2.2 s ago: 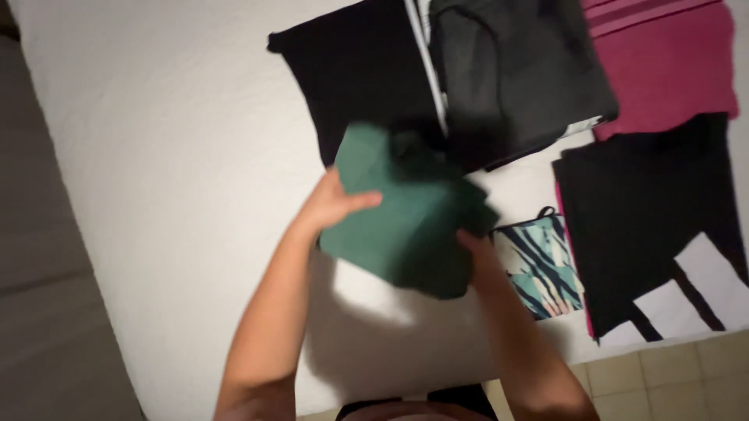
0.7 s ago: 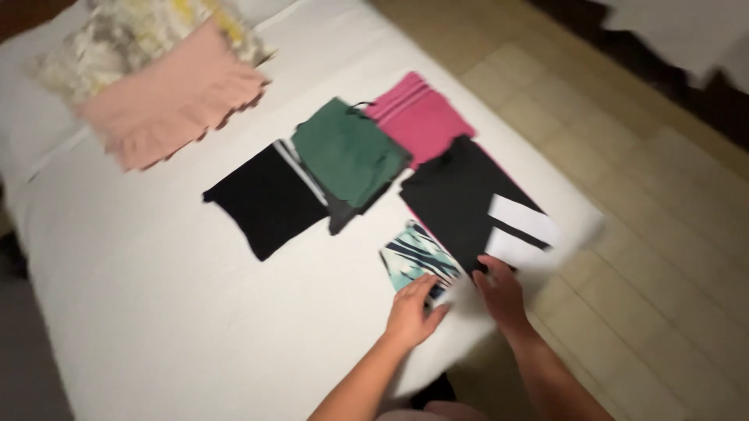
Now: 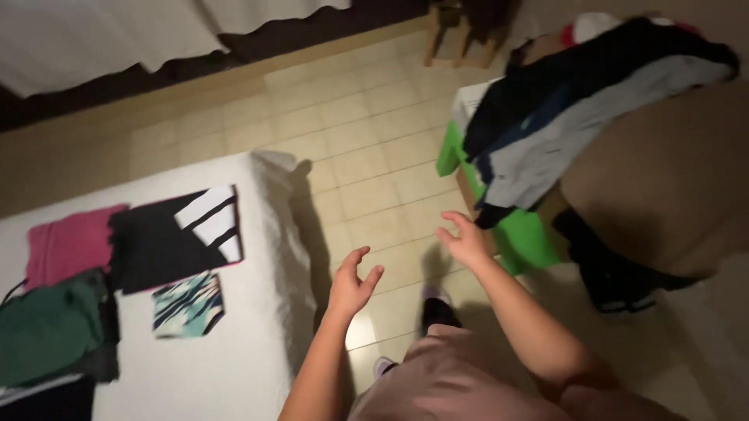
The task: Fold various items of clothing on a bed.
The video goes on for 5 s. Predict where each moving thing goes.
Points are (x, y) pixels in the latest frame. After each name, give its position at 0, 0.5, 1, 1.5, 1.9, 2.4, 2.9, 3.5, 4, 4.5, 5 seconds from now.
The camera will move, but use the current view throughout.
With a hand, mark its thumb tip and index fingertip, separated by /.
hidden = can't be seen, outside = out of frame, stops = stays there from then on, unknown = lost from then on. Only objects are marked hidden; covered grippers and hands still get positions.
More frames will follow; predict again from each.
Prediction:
gray t-shirt: (568, 131) (568, 131) (546, 138) (343, 188) (240, 275) (223, 300) (159, 344) outside outside (146, 272) (46, 265)
left hand: (381, 268)/(365, 248) (454, 214)/(447, 193) (440, 159)/(439, 134) (315, 159)/(312, 133) (97, 220)/(84, 183) (206, 398)/(191, 384) outside outside outside outside outside
right hand: (437, 230)/(443, 213) (506, 176)/(518, 164) (429, 146)/(422, 134) (359, 134)/(351, 127) (266, 222)/(238, 181) (195, 75)/(167, 78) (173, 95)/(161, 89) (140, 159)/(136, 167) (113, 128)/(100, 141) (96, 183)/(105, 191) (42, 170)/(36, 170)

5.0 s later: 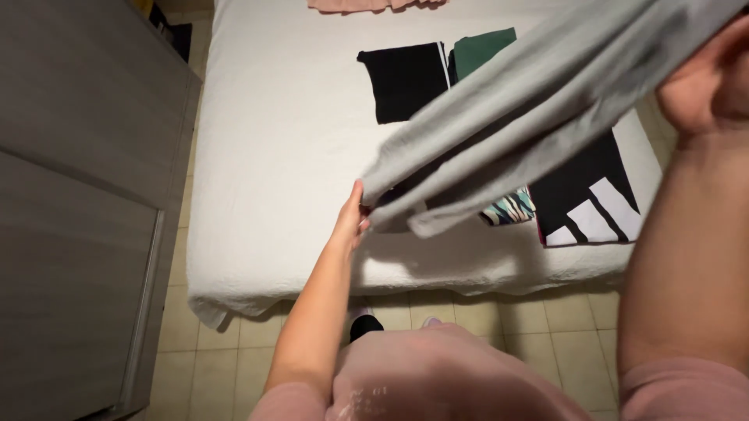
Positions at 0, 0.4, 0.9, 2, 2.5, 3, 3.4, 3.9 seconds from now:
gray t-shirt: (527, 123) (465, 174) (446, 162) (173, 216) (253, 200) (250, 181) (265, 187) (322, 196)
left hand: (360, 187)/(368, 197) (284, 144)/(297, 152) (305, 164)/(308, 158) (42, 362)/(43, 346) (322, 303)/(324, 300) (333, 287)/(314, 271) (340, 306)/(339, 309) (410, 262)/(409, 244)
right hand: (595, 80)/(590, 75) (665, 103)/(652, 95) (589, 133)/(589, 121) (278, 70)/(263, 59) (359, 116)/(359, 105) (381, 159)/(379, 166) (375, 148)/(376, 145) (415, 156)/(424, 136)

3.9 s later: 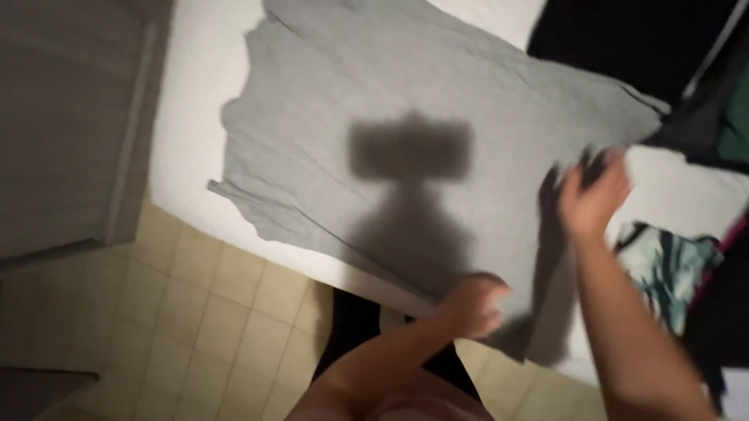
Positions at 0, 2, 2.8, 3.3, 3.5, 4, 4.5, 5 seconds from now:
gray t-shirt: (421, 158) (445, 169) (449, 193) (449, 196) (449, 196) (449, 199) (459, 195) (464, 206)
left hand: (496, 309)/(506, 287) (247, 147)/(247, 144) (239, 196)/(225, 200) (286, 201)/(280, 194) (316, 179)/(314, 170) (314, 160)/(303, 142) (339, 170)/(328, 148) (334, 170)/(320, 142)
right hand: (578, 170)/(614, 152) (649, 252)/(652, 243) (626, 303)/(624, 314) (540, 256)/(550, 247) (395, 197)/(407, 174) (400, 180)/(406, 176) (393, 185)/(410, 171) (383, 204)/(398, 179)

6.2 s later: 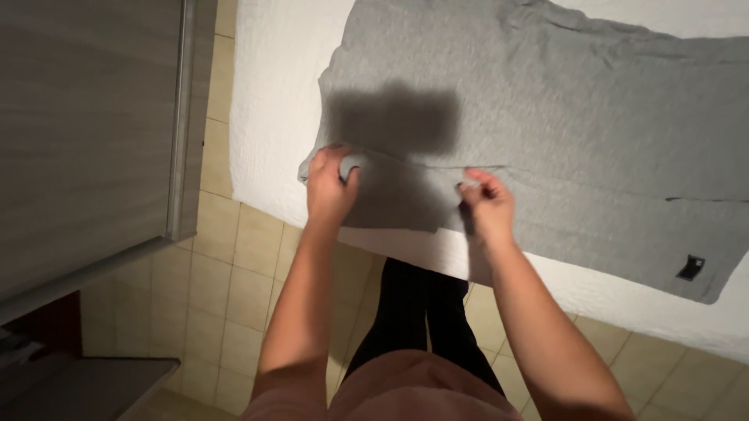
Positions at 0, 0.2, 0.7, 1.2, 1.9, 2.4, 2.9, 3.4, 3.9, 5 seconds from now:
gray t-shirt: (515, 140) (516, 138) (518, 138) (508, 143) (508, 142) (508, 142) (517, 143) (505, 143) (543, 161) (550, 173)
left hand: (355, 169)/(348, 148) (352, 170)/(337, 146) (331, 177)/(309, 158) (335, 171)/(330, 163) (367, 167)/(356, 153) (333, 167)/(304, 134) (355, 205)/(341, 215) (394, 190)/(382, 159) (399, 98)/(366, 58) (326, 42)/(320, 28)
right hand: (458, 189)/(464, 175) (488, 178)/(501, 160) (471, 188)/(479, 161) (389, 192)/(384, 159) (375, 207)/(380, 158) (456, 208)/(485, 158) (418, 240)/(412, 206) (437, 207)/(430, 178) (545, 173)/(589, 127) outside

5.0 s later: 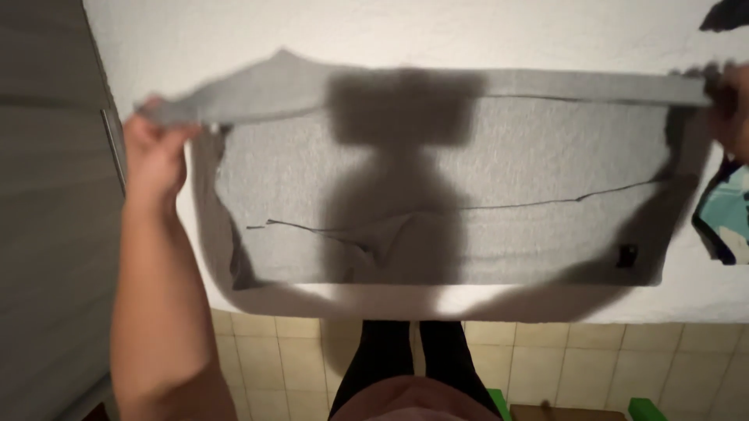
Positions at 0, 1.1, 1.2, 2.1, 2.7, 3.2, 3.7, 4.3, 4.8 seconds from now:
gray t-shirt: (451, 181) (452, 198) (452, 202) (456, 195) (456, 206) (462, 207) (462, 197) (462, 197) (425, 194)
left hand: (195, 128)/(183, 119) (221, 120)/(208, 125) (274, 129)/(259, 120) (575, 157)/(593, 151) (633, 186)/(657, 126) (645, 208)/(661, 155) (642, 191)/(658, 145) (340, 140)/(287, 129) (268, 124)/(293, 130)
right hand: (699, 120)/(721, 102) (595, 147)/(667, 111) (595, 166)/(660, 129) (673, 170)/(702, 158) (685, 180)/(705, 172) (671, 191)/(705, 180) (653, 191)/(683, 164) (479, 163)/(518, 120) (322, 189)/(328, 179)

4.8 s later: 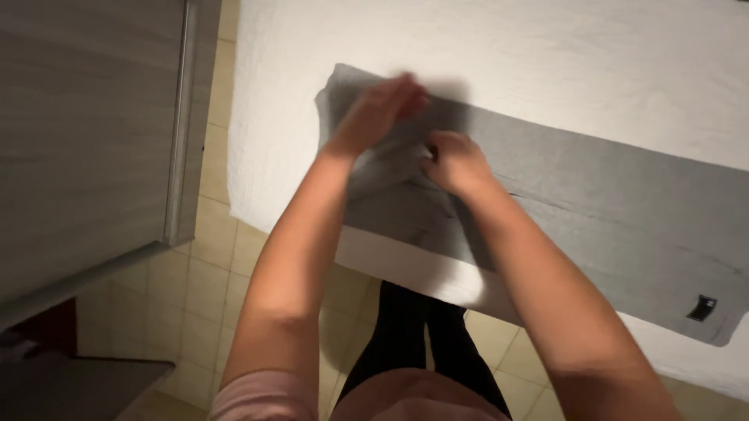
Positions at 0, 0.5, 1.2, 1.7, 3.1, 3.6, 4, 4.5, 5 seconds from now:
gray t-shirt: (515, 199) (517, 204) (516, 204) (515, 204) (536, 190) (583, 213) (464, 178) (455, 166) (437, 164)
left hand: (407, 80)/(422, 94) (390, 103)/(381, 111) (368, 50)/(375, 62) (355, 87)/(361, 118) outside/(739, 185) (625, 173)/(709, 180) (390, 145)/(436, 123) (289, 125)/(343, 94) (434, 111)/(412, 69)
right hand: (424, 162)/(432, 154) (487, 140)/(505, 124) (483, 140)/(489, 124) (492, 155)/(479, 147) (705, 292)/(715, 294) (624, 240)/(710, 203) (392, 208)/(440, 143) (350, 192)/(379, 137) (502, 151)/(542, 115)

